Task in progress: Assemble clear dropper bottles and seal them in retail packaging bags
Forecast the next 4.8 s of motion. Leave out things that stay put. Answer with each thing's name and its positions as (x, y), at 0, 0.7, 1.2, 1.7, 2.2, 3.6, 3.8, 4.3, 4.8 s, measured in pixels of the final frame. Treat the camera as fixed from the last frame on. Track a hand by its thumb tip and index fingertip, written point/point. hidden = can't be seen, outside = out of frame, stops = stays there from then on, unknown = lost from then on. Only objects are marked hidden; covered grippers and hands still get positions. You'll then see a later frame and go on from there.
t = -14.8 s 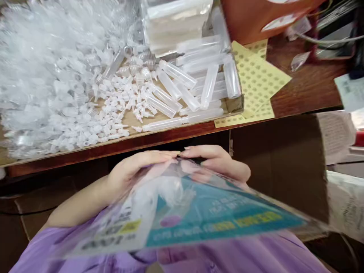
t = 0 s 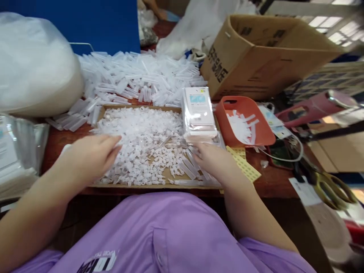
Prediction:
clear dropper bottle: hidden (188, 162) (196, 153) (191, 157) (166, 161) (133, 153) (143, 156) (157, 164) (162, 169)
clear dropper bottle: hidden hidden (159, 155) (171, 145) (159, 160) (126, 153) (137, 155) (151, 162) (155, 168)
left hand: (117, 145)/(117, 141) (104, 110)/(96, 111) (164, 155)/(173, 143) (179, 155)/(174, 134) (168, 156)/(167, 151) (139, 150)/(141, 150) (150, 157)/(152, 158) (166, 165)/(155, 175) (171, 176)/(158, 183)
right hand: (196, 152)/(193, 147) (188, 154)/(187, 144) (198, 147)/(191, 140) (196, 151)/(191, 142) (163, 159)/(167, 146) (158, 159)/(157, 161) (160, 154)/(161, 153) (162, 158)/(167, 158) (167, 167)/(167, 168)

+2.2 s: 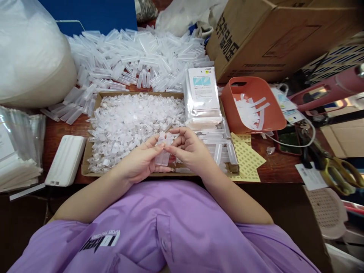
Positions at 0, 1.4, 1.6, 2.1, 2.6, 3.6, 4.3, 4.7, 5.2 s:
clear dropper bottle: (167, 149) (131, 142) (143, 144) (158, 152) (162, 157) (154, 156) (137, 154) (147, 154) (151, 157)
clear dropper bottle: (160, 149) (124, 142) (137, 144) (151, 151) (155, 156) (149, 154) (132, 152) (143, 153) (147, 157)
left hand: (169, 144)/(168, 139) (138, 138)/(140, 138) (150, 146)/(152, 146) (166, 154)/(156, 164) (172, 165)/(159, 171) (163, 161)/(151, 171) (145, 150)/(151, 158) (157, 157)/(146, 169) (157, 161)/(151, 169)
right hand: (163, 148)/(168, 134) (159, 148)/(158, 151) (161, 142)/(161, 142) (162, 146)/(168, 147) (168, 155)/(167, 156) (161, 153)/(156, 156) (158, 156)/(157, 160) (151, 139)/(156, 138) (150, 148)/(153, 149)

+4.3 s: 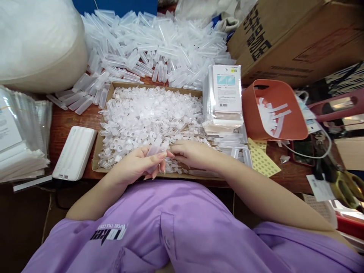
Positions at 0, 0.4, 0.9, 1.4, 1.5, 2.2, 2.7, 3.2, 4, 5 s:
clear dropper bottle: (158, 154) (169, 156) (170, 158) (158, 162) (153, 163) (159, 156) (165, 154) (166, 155) (161, 164) (171, 166)
clear dropper bottle: (152, 152) (164, 154) (165, 158) (152, 160) (145, 161) (150, 153) (155, 153) (156, 155) (149, 159) (161, 161)
left hand: (169, 151)/(171, 159) (182, 160)/(166, 171) (178, 163)/(169, 170) (166, 168)/(162, 178) (158, 168)/(154, 182) (166, 159)/(159, 172) (170, 160)/(165, 161) (167, 159)/(164, 161) (162, 166)/(160, 176) (176, 170)/(167, 183)
right hand: (172, 156)/(170, 160) (179, 141)/(181, 138) (173, 150)/(174, 150) (159, 134)/(157, 135) (152, 134)/(147, 132) (171, 154)/(160, 154) (170, 154)/(175, 155) (169, 155)/(167, 154) (163, 135)/(161, 134) (173, 159)/(167, 154)

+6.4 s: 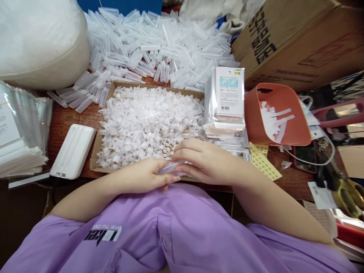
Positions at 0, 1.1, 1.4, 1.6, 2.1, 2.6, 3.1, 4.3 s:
clear dropper bottle: (173, 171) (249, 154) (245, 140) (263, 152) (298, 154) (266, 152) (219, 169) (196, 169)
clear dropper bottle: (168, 168) (239, 146) (239, 136) (255, 148) (283, 151) (256, 150) (209, 166) (184, 166)
retail bag with printed card: (229, 92) (229, 92) (229, 92) (229, 92) (231, 90) (216, 77) (204, 87) (174, 128)
left hand: (182, 177)/(167, 187) (267, 150)/(253, 160) (251, 113)/(259, 130) (265, 131)/(261, 142) (277, 87)/(239, 71) (234, 75)/(218, 70) (208, 101)/(223, 93) (178, 143)/(183, 135)
right hand: (176, 169)/(172, 161) (268, 166)/(239, 136) (292, 145)/(243, 151) (302, 149)/(240, 157) (287, 159)/(250, 155) (265, 156)/(233, 154) (220, 183)/(200, 180) (195, 189)/(205, 139)

